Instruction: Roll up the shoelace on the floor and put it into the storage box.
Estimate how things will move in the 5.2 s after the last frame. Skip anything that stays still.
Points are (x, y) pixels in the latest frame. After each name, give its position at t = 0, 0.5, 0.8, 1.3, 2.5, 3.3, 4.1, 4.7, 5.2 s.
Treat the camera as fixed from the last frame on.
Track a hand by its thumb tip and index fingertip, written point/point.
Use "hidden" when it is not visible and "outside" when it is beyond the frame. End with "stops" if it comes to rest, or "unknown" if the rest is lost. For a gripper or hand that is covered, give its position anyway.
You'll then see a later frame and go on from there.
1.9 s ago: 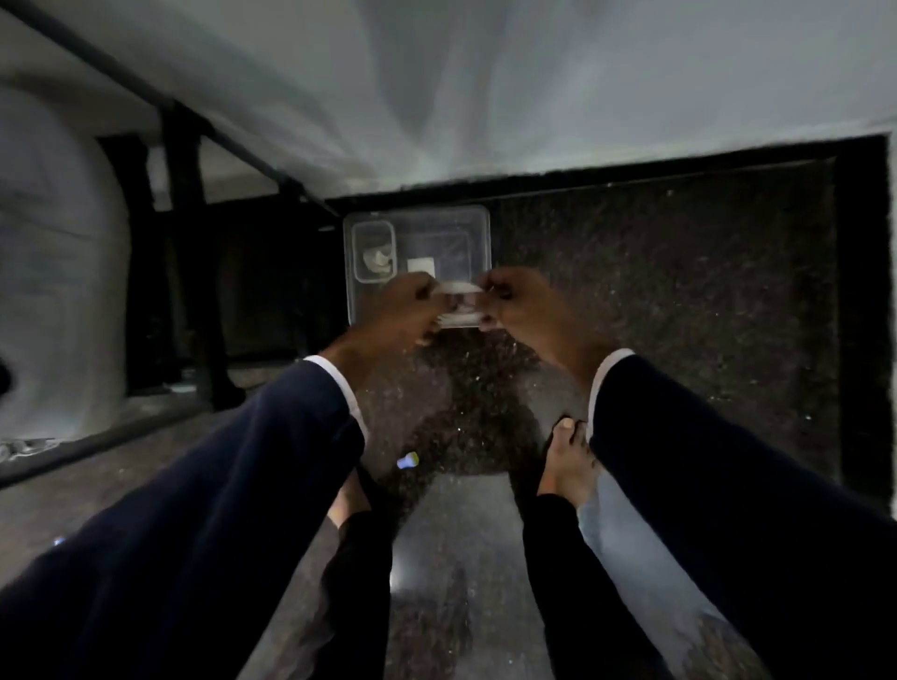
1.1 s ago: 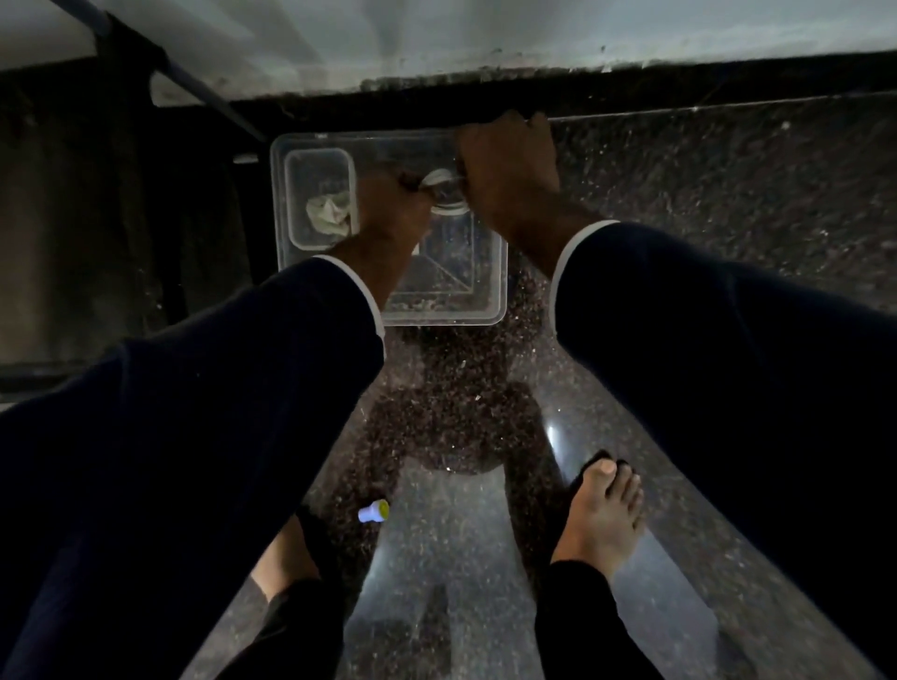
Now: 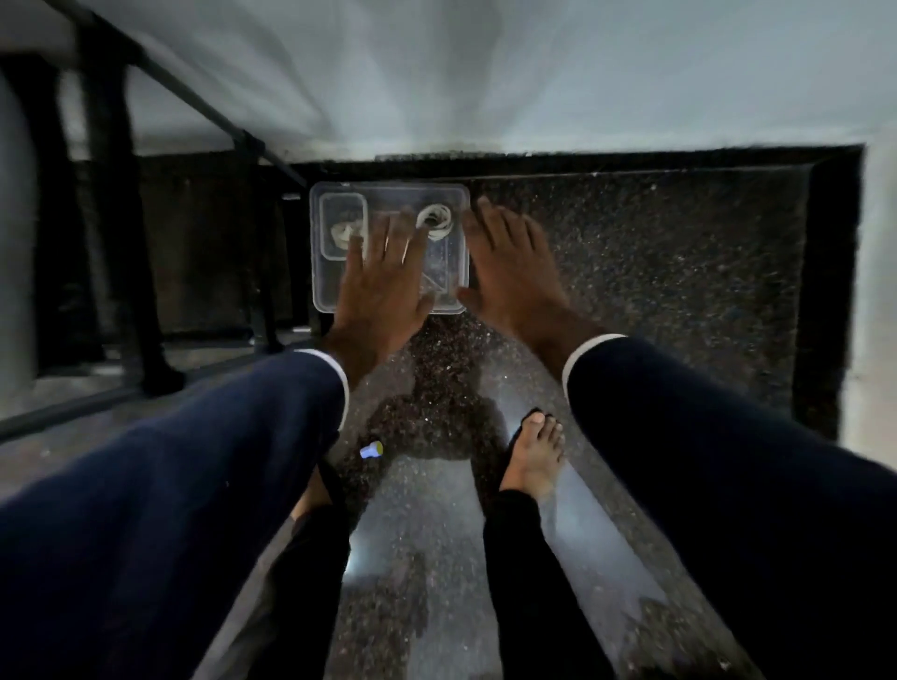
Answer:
left hand: (429, 293)/(417, 227) outside/(123, 421) unknown
right hand: (454, 288)/(471, 202) (439, 618)/(471, 198) unknown

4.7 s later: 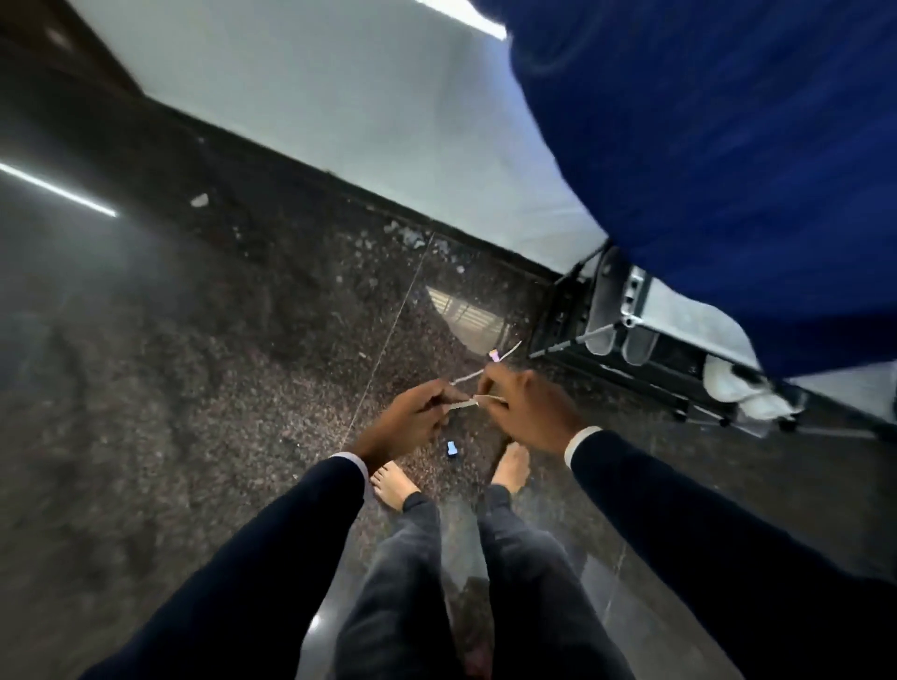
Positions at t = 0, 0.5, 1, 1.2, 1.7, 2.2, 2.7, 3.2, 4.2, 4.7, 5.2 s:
white shoelace: (467, 402) (677, 440) outside outside outside outside outside outside outside outside outside
left hand: (438, 409)/(460, 407) (686, 510)/(692, 526) unknown
right hand: (481, 398)/(486, 391) (803, 513)/(805, 512) unknown

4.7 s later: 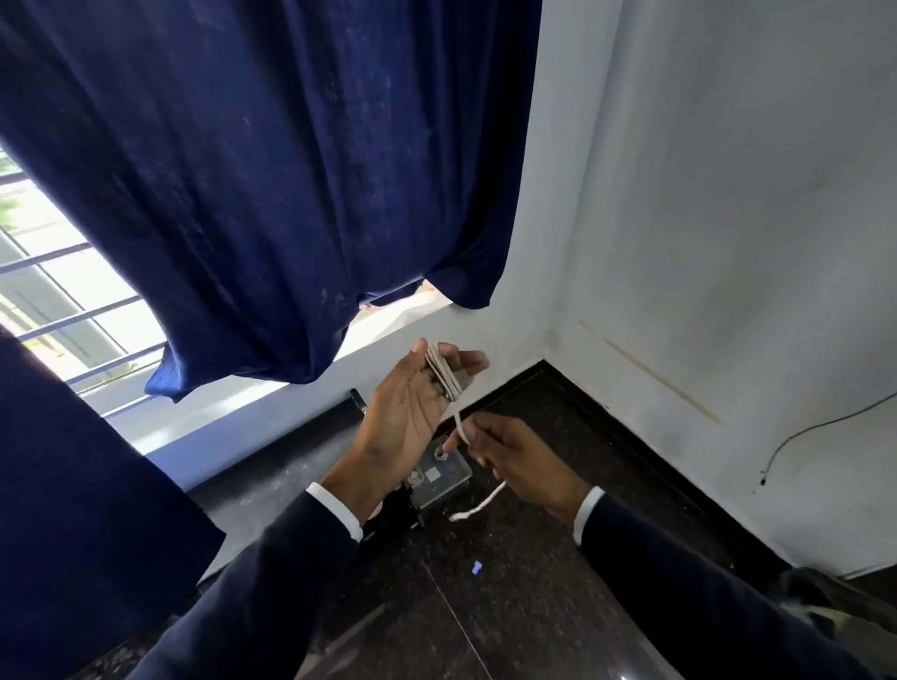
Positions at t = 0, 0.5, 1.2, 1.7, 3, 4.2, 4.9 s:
white shoelace: (444, 374) (465, 390) (467, 398) (447, 395) (439, 396) (487, 424) (504, 444)
left hand: (426, 343)/(463, 358) (441, 352)/(482, 412) (450, 357)/(478, 425) (443, 367)/(473, 374) (474, 409)/(473, 381) (445, 390)/(503, 414) (517, 439)/(530, 435)
right hand: (466, 424)/(453, 449) (492, 345)/(491, 361) (485, 348)/(487, 369) (461, 419)/(459, 417) (457, 420)/(446, 396) (471, 433)/(471, 416) (502, 434)/(504, 437)

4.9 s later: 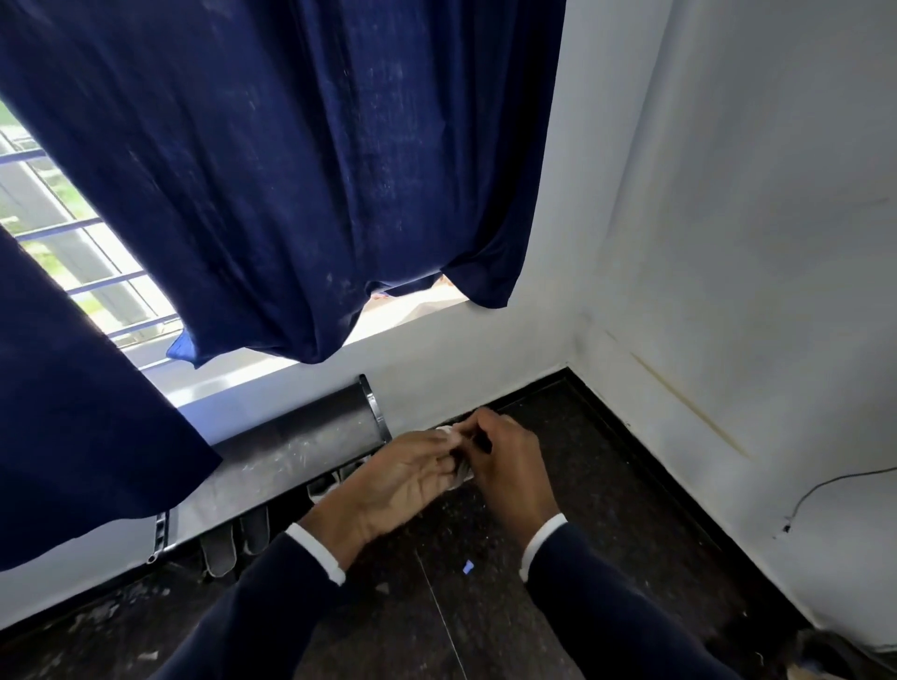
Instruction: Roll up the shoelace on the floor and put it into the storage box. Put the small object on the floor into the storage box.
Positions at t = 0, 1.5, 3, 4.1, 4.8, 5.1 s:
white shoelace: (454, 446) (423, 328) (452, 463) stops
small violet-blue stamp with yellow base: (468, 566) (468, 566) (468, 566) (468, 566) (471, 537) (465, 472)
left hand: (463, 443)/(478, 440) (409, 315)/(408, 314) (452, 470)/(445, 462) (453, 551)/(452, 545) (449, 544)/(444, 521) (452, 513)/(445, 489)
right hand: (459, 436)/(460, 439) (422, 319)/(430, 318) (455, 454)/(455, 452) (485, 541)/(476, 539) (473, 541)/(471, 539) (466, 477)/(467, 474)

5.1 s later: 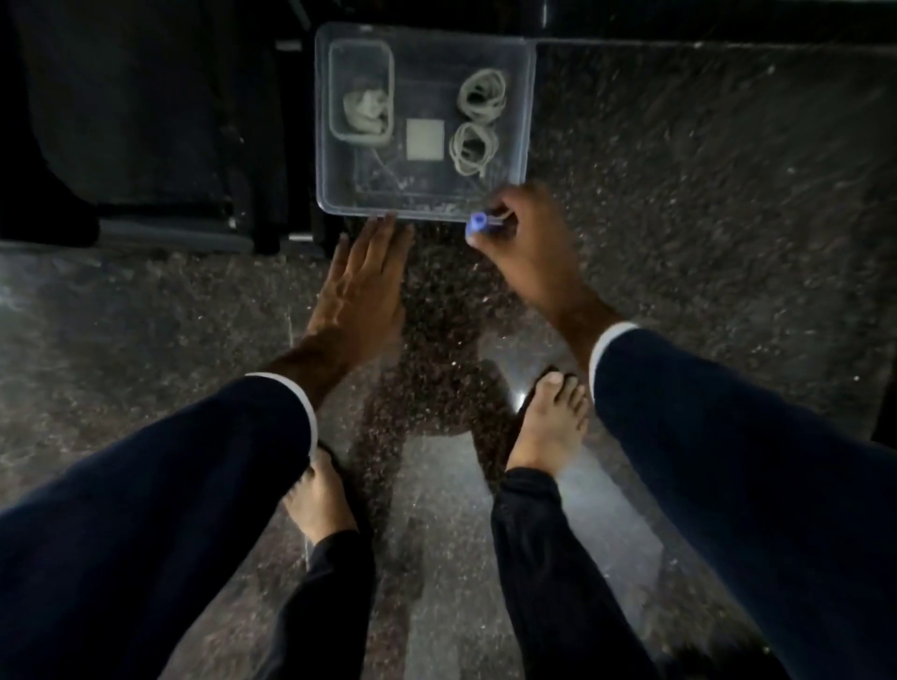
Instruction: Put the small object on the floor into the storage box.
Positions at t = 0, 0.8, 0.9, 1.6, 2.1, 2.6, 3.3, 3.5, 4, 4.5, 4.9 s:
small violet-blue stamp with yellow base: (482, 222) (465, 195) stops
left hand: (391, 302)/(403, 229) (409, 269)/(413, 197) (410, 270)/(412, 197) unknown
right hand: (475, 233)/(486, 224) (481, 194)/(471, 182) (492, 206)/(477, 183) unknown

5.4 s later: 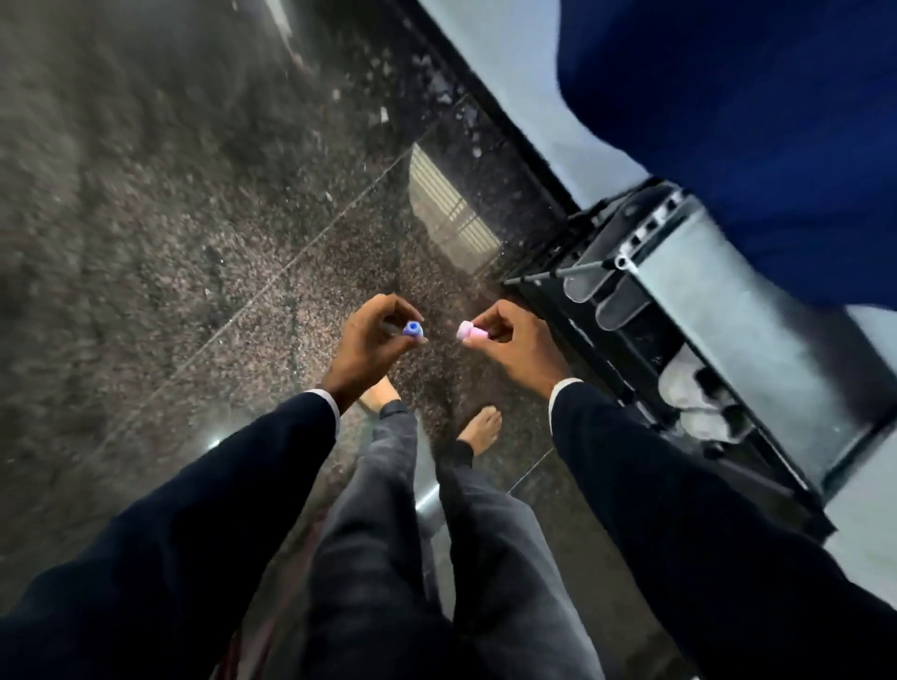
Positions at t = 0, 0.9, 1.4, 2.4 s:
small light blue stamp: (413, 329) outside outside (702, 454)
small pink stamp: (471, 332) outside outside (707, 463)
left hand: (423, 342)/(415, 328) outside outside (700, 456)/(704, 455)
right hand: (463, 339)/(479, 337) outside outside (717, 467)/(712, 466)

